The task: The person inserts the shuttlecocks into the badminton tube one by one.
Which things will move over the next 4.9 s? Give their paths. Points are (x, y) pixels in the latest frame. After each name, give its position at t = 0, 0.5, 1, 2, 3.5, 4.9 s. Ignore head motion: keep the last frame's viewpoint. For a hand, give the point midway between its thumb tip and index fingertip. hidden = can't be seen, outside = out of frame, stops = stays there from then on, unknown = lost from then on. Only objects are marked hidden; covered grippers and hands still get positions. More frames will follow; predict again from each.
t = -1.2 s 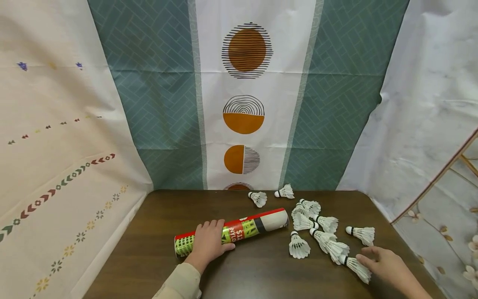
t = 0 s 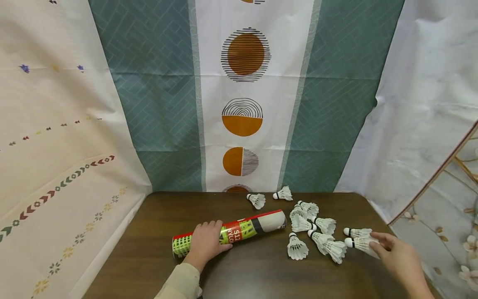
red and green shuttlecock tube: (229, 233) (216, 229) (220, 234) (222, 236) (212, 239) (215, 242)
white feather shuttlecock: (363, 244) (330, 224) (297, 218) hidden hidden hidden
white feather shuttlecock: (297, 247) (297, 247) (297, 247) (297, 247) (298, 243) (286, 228)
left hand: (224, 238) (209, 235) (211, 238) (214, 240) (205, 242) (207, 247)
right hand: (369, 238) (340, 223) (303, 215) (280, 224) (294, 241) (288, 227)

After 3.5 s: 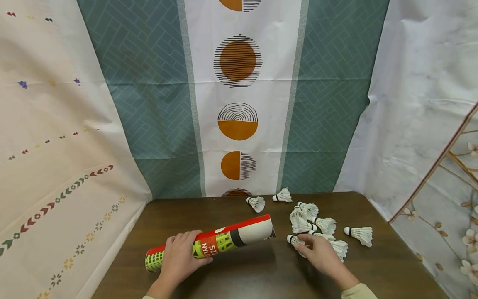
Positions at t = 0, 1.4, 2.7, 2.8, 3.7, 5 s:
red and green shuttlecock tube: (211, 243) (214, 247) (213, 249) (211, 249) (207, 252) (212, 248)
white feather shuttlecock: (297, 244) (284, 229) hidden hidden hidden hidden
white feather shuttlecock: (339, 248) (339, 248) (339, 248) (339, 248) (336, 250) (286, 223)
left hand: (205, 247) (207, 251) (206, 253) (205, 253) (202, 256) (205, 252)
right hand: (294, 242) (286, 228) (316, 230) (332, 232) (335, 244) (289, 221)

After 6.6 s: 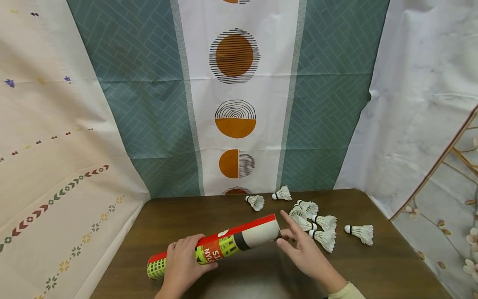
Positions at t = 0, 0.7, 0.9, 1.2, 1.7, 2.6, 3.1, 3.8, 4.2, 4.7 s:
red and green shuttlecock tube: (215, 247) (208, 247) (208, 247) (206, 248) (206, 249) (208, 250) (211, 252) (214, 253) (216, 253) (209, 254)
white feather shuttlecock: (323, 238) (323, 238) (323, 238) (321, 241) (320, 240) (319, 240) (298, 230) (278, 234) hidden hidden
right hand: (277, 226) (332, 232) (330, 238) (323, 241) (320, 244) (323, 235) (302, 224) (278, 234) (274, 230) (332, 223)

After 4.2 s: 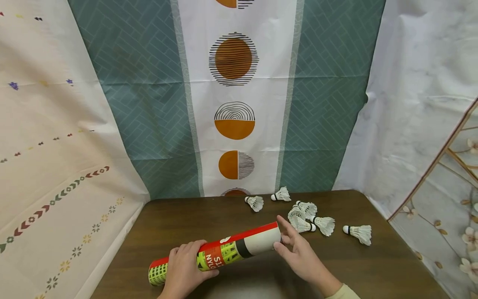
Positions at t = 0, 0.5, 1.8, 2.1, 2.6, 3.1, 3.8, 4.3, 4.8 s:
white feather shuttlecock: (358, 233) (358, 233) (357, 225) (331, 220) (292, 228) (291, 228) (288, 240) hidden hidden
right hand: (273, 229) (330, 222) (367, 217) (342, 212) (295, 217) (297, 216) (284, 227) (278, 234) (287, 231)

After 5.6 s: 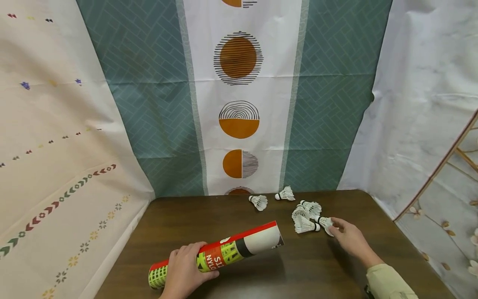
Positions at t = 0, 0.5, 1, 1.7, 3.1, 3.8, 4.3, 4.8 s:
white feather shuttlecock: (324, 223) (327, 225) (314, 220) (285, 238) hidden hidden hidden hidden
white feather shuttlecock: (305, 225) (305, 225) (305, 225) (305, 225) (305, 225) (310, 231) (306, 217) (285, 228)
right hand: (329, 223) (331, 225) (321, 220) (287, 236) (297, 229) (316, 233) (312, 223) (287, 239)

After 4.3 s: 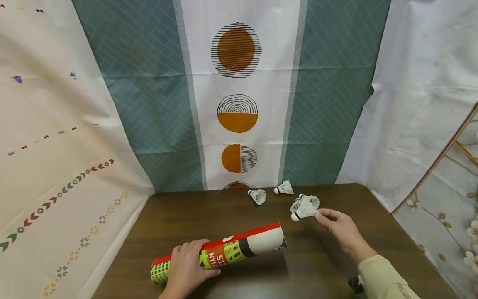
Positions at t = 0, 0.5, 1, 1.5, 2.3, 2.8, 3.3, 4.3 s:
white feather shuttlecock: (305, 211) (283, 223) (285, 224) hidden hidden hidden hidden hidden
white feather shuttlecock: (298, 207) (298, 207) (298, 207) (298, 207) (296, 209) (299, 215) (301, 236) (283, 227)
right hand: (311, 217) (286, 233) (283, 224) (280, 219) (298, 205) (302, 212) (300, 228) (280, 222)

